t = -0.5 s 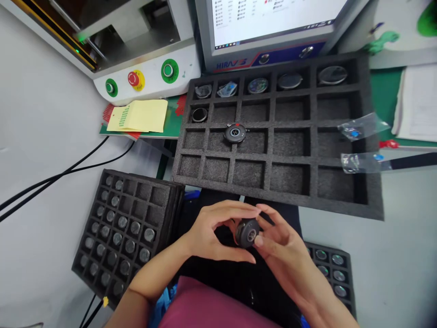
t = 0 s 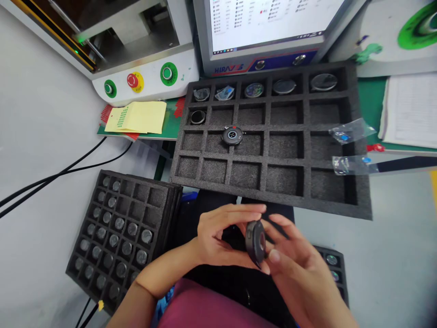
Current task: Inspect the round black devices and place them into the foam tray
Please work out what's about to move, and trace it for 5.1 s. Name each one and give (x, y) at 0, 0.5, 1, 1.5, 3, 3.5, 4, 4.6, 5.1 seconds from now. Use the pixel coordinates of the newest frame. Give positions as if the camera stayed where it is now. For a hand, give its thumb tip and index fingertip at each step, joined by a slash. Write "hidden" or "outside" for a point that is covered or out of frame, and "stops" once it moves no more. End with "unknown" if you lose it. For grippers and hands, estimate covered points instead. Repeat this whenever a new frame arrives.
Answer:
round black smartwatch: (256, 242) (271, 244) (274, 248) (273, 248) (254, 233) (276, 261) (279, 259) (275, 253) (275, 243)
left hand: (276, 286)/(266, 217) (283, 277)/(282, 215) (281, 277)/(288, 223) (278, 271)/(286, 228) (272, 238)/(264, 248) (259, 229)/(287, 267) (258, 228)/(284, 263) (254, 220)/(279, 259) (256, 214)/(279, 252)
right hand: (272, 248)/(275, 220) (284, 255)/(309, 252) (278, 257)/(305, 252) (274, 267)/(301, 254) (260, 263)/(279, 251) (269, 293)/(321, 238) (272, 284)/(322, 234) (270, 275)/(326, 232) (272, 268)/(327, 235)

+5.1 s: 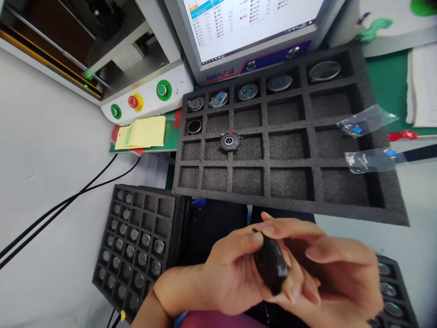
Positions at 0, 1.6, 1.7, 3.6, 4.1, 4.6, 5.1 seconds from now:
round black smartwatch: (270, 262) hidden hidden hidden hidden (301, 177) (266, 138)
round black smartwatch: (229, 141) (227, 139) (227, 138) (207, 194) (193, 179) (180, 155) (221, 133)
left hand: (249, 229)/(278, 271) (230, 151)/(231, 133) (230, 150)/(232, 133) (223, 216)/(199, 168) (208, 186)/(181, 154) (189, 162)/(163, 131) (226, 132)/(224, 121)

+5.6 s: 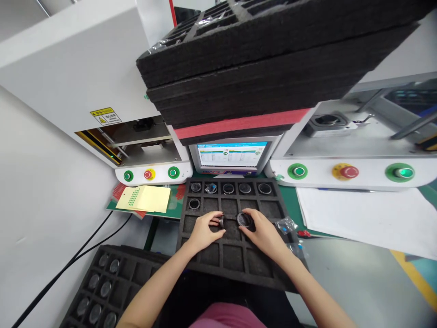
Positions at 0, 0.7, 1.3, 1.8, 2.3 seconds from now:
round black smartwatch: (244, 220) (248, 233) (244, 228) stops
round black smartwatch: hidden (149, 142) (159, 157) (169, 172) (199, 186)
round black smartwatch: (326, 119) hidden hidden hidden (324, 159)
left hand: (224, 232)/(225, 216) (166, 171)/(168, 167) unknown
right hand: (241, 222)/(241, 213) (248, 240)/(246, 224) (305, 168)/(307, 168) (336, 100)/(330, 113) (302, 174)/(302, 169)

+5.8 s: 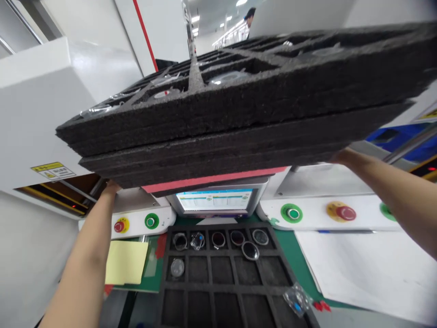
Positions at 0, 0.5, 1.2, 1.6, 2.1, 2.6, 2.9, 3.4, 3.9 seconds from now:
round black smartwatch: (180, 241) (180, 241) (182, 240) (183, 246) outside hidden hidden hidden outside

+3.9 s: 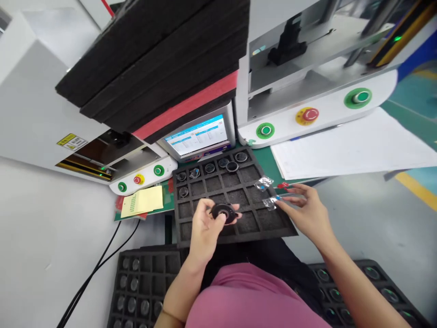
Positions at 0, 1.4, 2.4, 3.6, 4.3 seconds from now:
round black smartwatch: (223, 213) (228, 221) (200, 187) stops
round black smartwatch: (232, 167) (232, 167) (232, 167) (227, 166) (250, 223)
clear plastic bag with blue sticker: (272, 202) (235, 223) (200, 187) stops
small red plug: (285, 186) (244, 206) (276, 204) (280, 206) (275, 221)
left hand: (227, 210)/(217, 210) (233, 220)/(240, 216) (197, 191)/(199, 186) (231, 160)/(232, 161) (256, 228)/(259, 219)
right hand: (275, 196)/(289, 187) (244, 225)/(255, 206) (277, 209)/(288, 205) (279, 209)/(287, 205) (274, 232)/(302, 226)

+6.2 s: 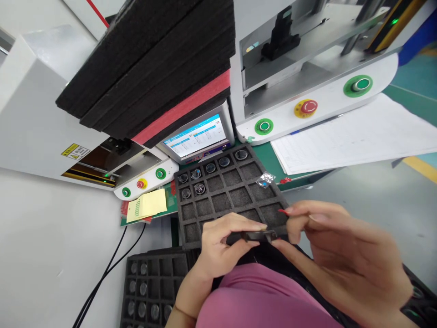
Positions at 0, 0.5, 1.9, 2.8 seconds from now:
round black smartwatch: (258, 236) (261, 237) (233, 208) (231, 209)
clear plastic bag with blue sticker: (265, 180) (265, 180) (234, 224) (233, 209)
small red plug: (282, 211) (285, 224) (244, 187) (284, 174)
left hand: (257, 241)/(264, 229) (249, 234)/(257, 225) (216, 205)/(230, 197) (232, 209)/(229, 204)
right hand: (282, 236)/(307, 219) (284, 250)/(310, 245) (242, 219)/(255, 199) (270, 193)/(296, 184)

